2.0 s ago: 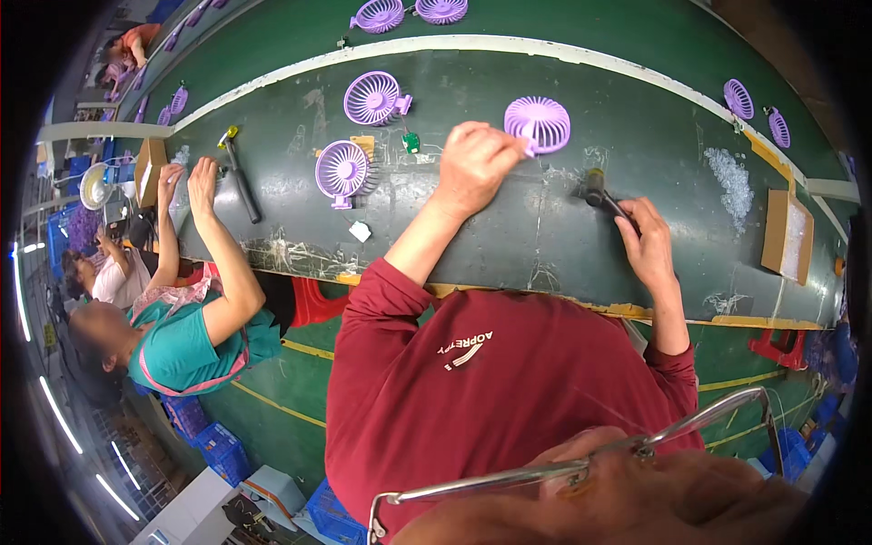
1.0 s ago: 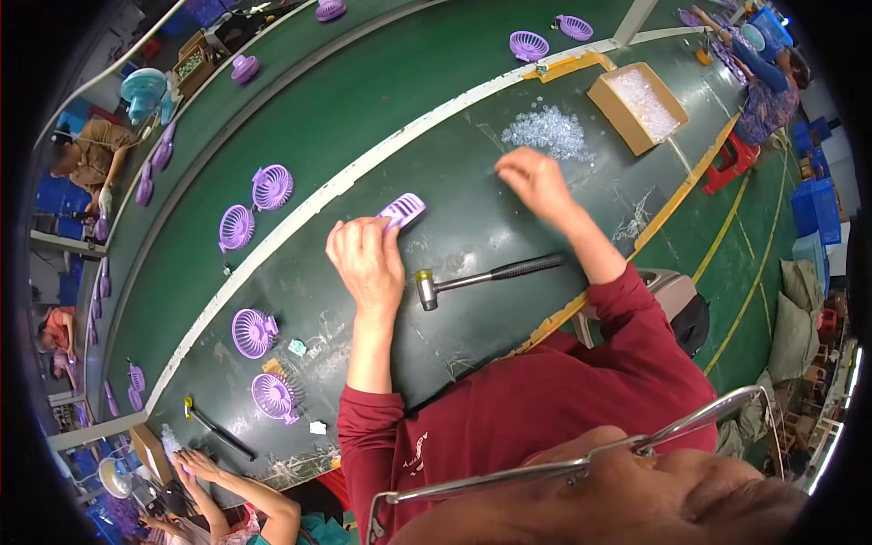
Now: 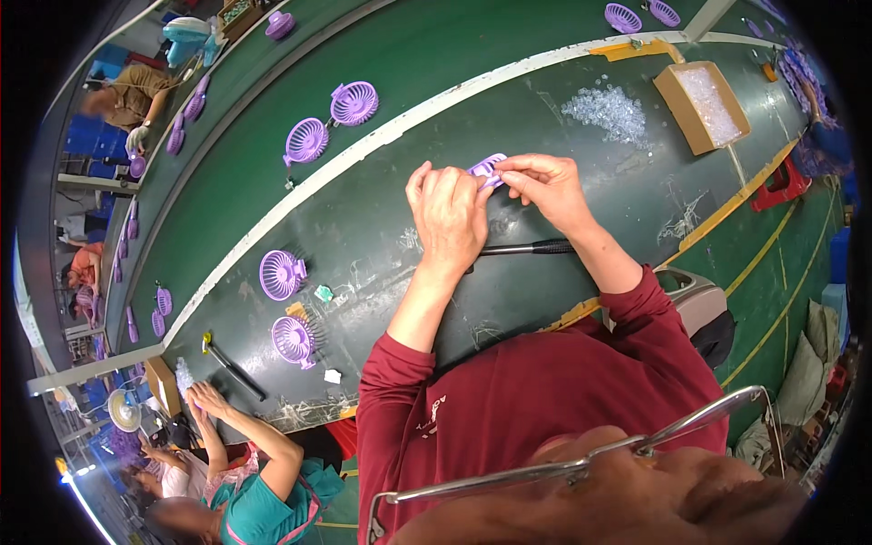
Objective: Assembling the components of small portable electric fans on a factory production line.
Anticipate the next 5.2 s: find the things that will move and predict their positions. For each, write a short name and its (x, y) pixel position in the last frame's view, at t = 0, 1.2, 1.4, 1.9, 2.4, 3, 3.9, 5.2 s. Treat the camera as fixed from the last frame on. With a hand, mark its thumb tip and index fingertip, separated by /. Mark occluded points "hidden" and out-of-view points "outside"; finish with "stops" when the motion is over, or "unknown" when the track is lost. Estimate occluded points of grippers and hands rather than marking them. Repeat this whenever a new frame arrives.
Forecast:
purple fan head: (488, 170) (487, 175) (487, 175) (510, 48) (611, 15) stops
purple fan head: (354, 102) (354, 102) (354, 102) (354, 102) (434, 24) (377, 222) (363, 239) (383, 252)
left hand: (484, 186)/(479, 181) (477, 191)/(475, 188) (477, 191)/(478, 191) (455, 204)/(450, 187) (507, 218)/(502, 195) (398, 247)/(368, 226) (407, 239)/(398, 236) (435, 233)/(428, 236)
right hand: (502, 176)/(494, 166) (501, 182)/(499, 177) (501, 184)/(499, 176) (514, 49)/(515, 30) (446, 43)/(439, 38) (426, 226)/(414, 219) (395, 218)/(409, 214) (411, 215)/(423, 213)

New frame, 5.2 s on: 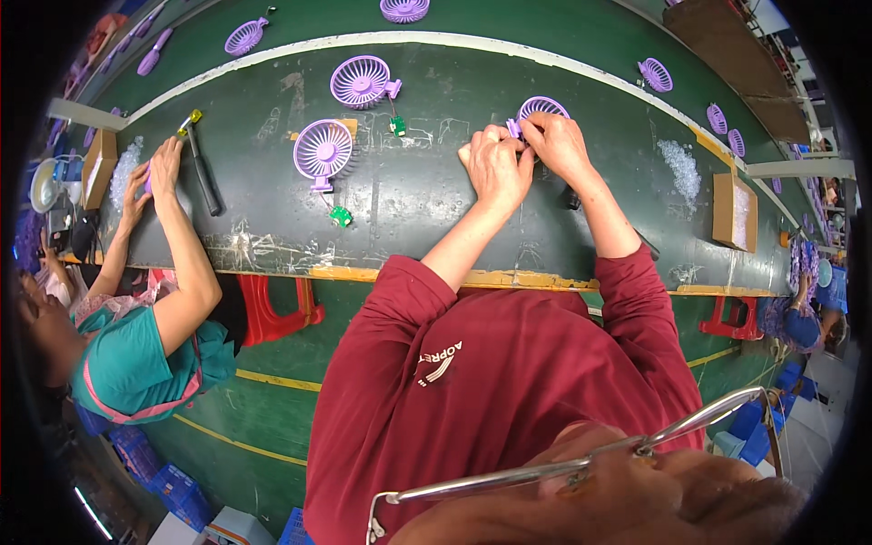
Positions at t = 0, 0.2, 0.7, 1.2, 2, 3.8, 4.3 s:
black-handled mallet with yellow tip: (638, 234) (638, 234) (638, 234) hidden hidden (571, 161) (575, 214)
purple fan head: (542, 117) (546, 123) (550, 119) (544, 110) (542, 104) (540, 118) (620, 114)
left hand: (525, 152)/(517, 151) (508, 147)/(504, 148) (504, 145)/(507, 147) (495, 160)/(503, 153) (514, 154)/(516, 157) (499, 170)/(507, 164) (559, 119)/(563, 112)
right hand: (520, 124)/(525, 131) (525, 125)/(526, 128) (525, 130)/(525, 132) (518, 146)/(524, 145) (521, 162)/(521, 142) (574, 173)/(572, 150) (641, 182)/(643, 178)

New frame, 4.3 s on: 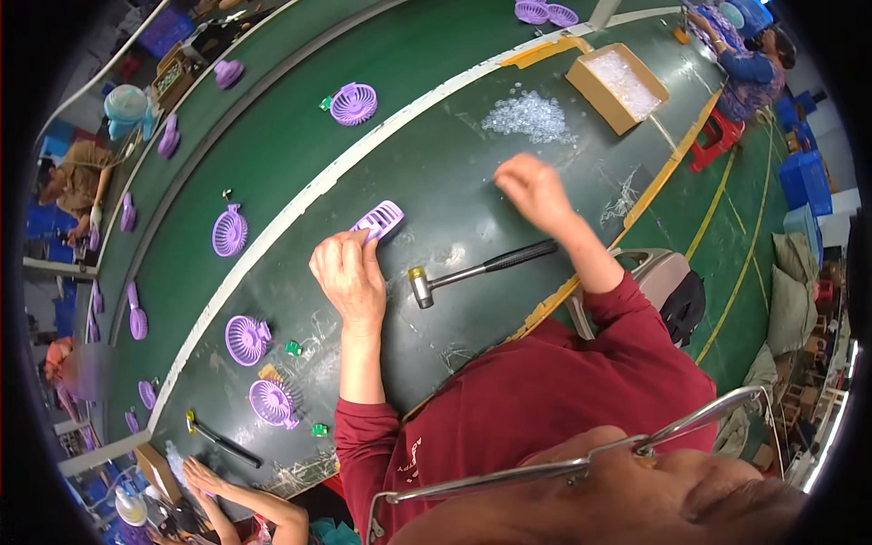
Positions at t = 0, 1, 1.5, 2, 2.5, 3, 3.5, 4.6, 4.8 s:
purple fan head: (379, 221) (374, 208) (360, 219) (321, 144) (326, 126) stops
purple fan head: (229, 233) (229, 233) (229, 233) (229, 233) (311, 161) (331, 254) (339, 242) (345, 241) (335, 249)
left hand: (369, 238)/(363, 234) (416, 223)/(406, 225) (421, 225)/(413, 222) (339, 165)/(311, 148) (322, 188)/(321, 180) (320, 296)/(298, 278) (367, 270)/(356, 258) (359, 269)/(334, 262) (364, 276)/(364, 273)
right hand: (498, 181)/(497, 175) (432, 216)/(424, 209) (429, 215)/(425, 215) (391, 102)/(387, 97) (454, 271)/(431, 255) (427, 241)/(410, 223) (382, 266)/(383, 262) (375, 269)/(357, 261) (369, 277)/(351, 272)

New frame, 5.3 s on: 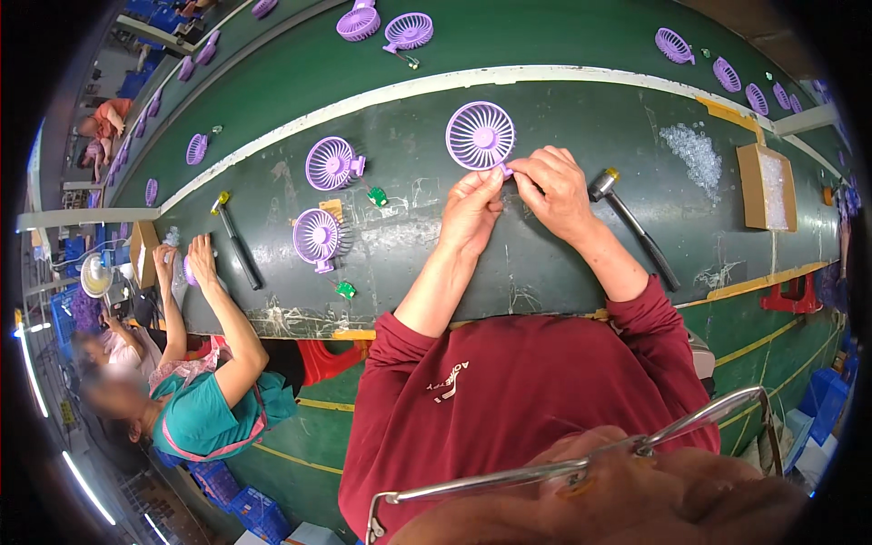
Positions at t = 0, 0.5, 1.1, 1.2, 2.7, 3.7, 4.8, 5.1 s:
black-handled mallet with yellow tip: (635, 226) (635, 226) (587, 206) (584, 214) (619, 232) stops
purple fan head: (480, 135) (492, 129) (517, 166) (518, 167) (566, 148) (574, 148) (523, 35) (523, 35)
purple fan head: (196, 149) (196, 149) (196, 149) (196, 149) (196, 149) (196, 149) (321, 64) (412, 102)
left hand: (492, 170)/(499, 173) (471, 163)/(465, 153) (499, 207)/(506, 201) (502, 208)/(506, 203) (559, 163)/(556, 156) (565, 156)/(566, 144) (339, 75)/(334, 71) (429, 134)/(426, 132)
right hand: (516, 175)/(516, 167) (576, 188)/(583, 164) (562, 208)/(556, 183) (554, 209)/(547, 190) (578, 154)/(570, 143) (579, 156)/(577, 148) (567, 230)/(569, 203) (562, 204)/(565, 181)

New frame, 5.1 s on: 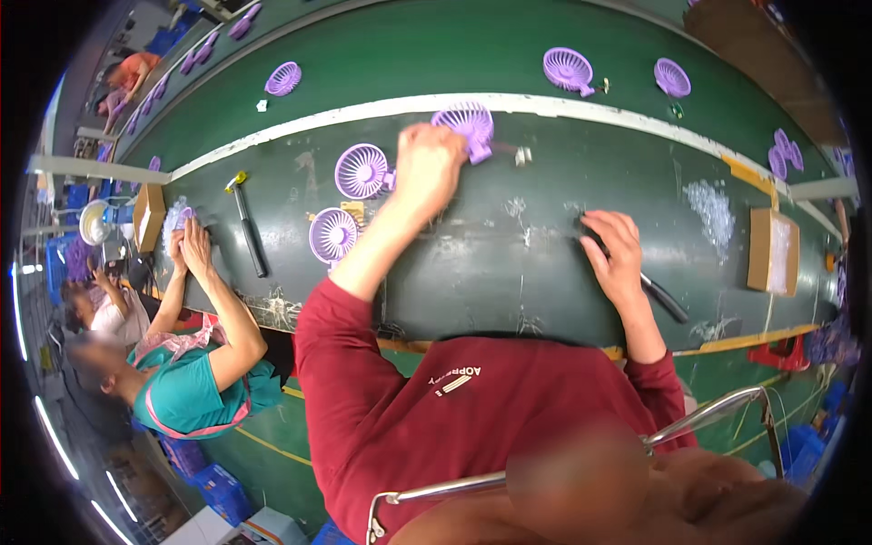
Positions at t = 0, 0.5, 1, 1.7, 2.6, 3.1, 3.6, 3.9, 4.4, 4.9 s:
black-handled mallet with yellow tip: (646, 283) (646, 283) (646, 283) (646, 283) (646, 283) (646, 283) (646, 283) (637, 277) (581, 259) (596, 284)
purple fan head: (463, 128) (497, 193) (493, 191) (494, 193) (493, 183) (507, 184) (513, 177) (522, 200) (530, 204) (620, 194)
left hand: (461, 154)/(458, 151) (493, 229)/(488, 205) (496, 227)/(491, 207) (496, 231)/(492, 213) (496, 209)/(503, 208) (501, 211)/(508, 212) (502, 207)/(496, 201) (500, 216)/(497, 210) (504, 237)/(505, 235) (556, 187)/(556, 182)
right hand: (578, 242)/(585, 221) (508, 239)/(518, 230) (512, 240)/(514, 240) (507, 232)/(498, 211) (517, 225)/(528, 196) (527, 217)/(524, 211) (548, 225)/(551, 206) (622, 269)/(628, 255) (550, 245)/(545, 228) (647, 218)/(647, 212)

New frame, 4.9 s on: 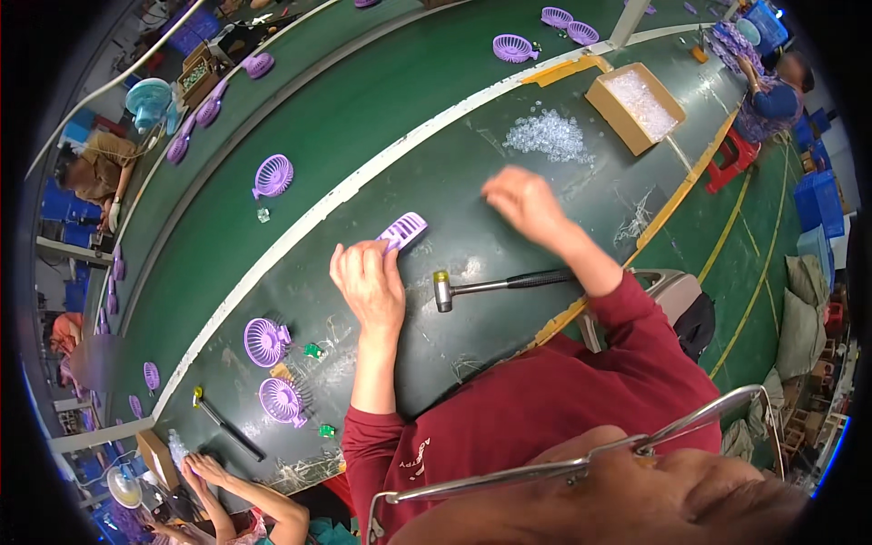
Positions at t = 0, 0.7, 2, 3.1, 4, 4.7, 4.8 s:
purple fan head: (402, 232) (388, 226) (356, 253) (309, 274) stops
purple fan head: (264, 341) (264, 341) (264, 341) (347, 300) stops
left hand: (389, 249)/(384, 247) (420, 241)/(413, 240) (422, 234)/(411, 228) (373, 327)/(350, 304) (362, 325)/(359, 327) stops
right hand: (490, 198)/(486, 193) (446, 211)/(436, 209) (437, 218)/(432, 211) (447, 271)/(433, 254) (361, 306)/(366, 302) (376, 325)/(362, 314) (375, 327)/(361, 317)

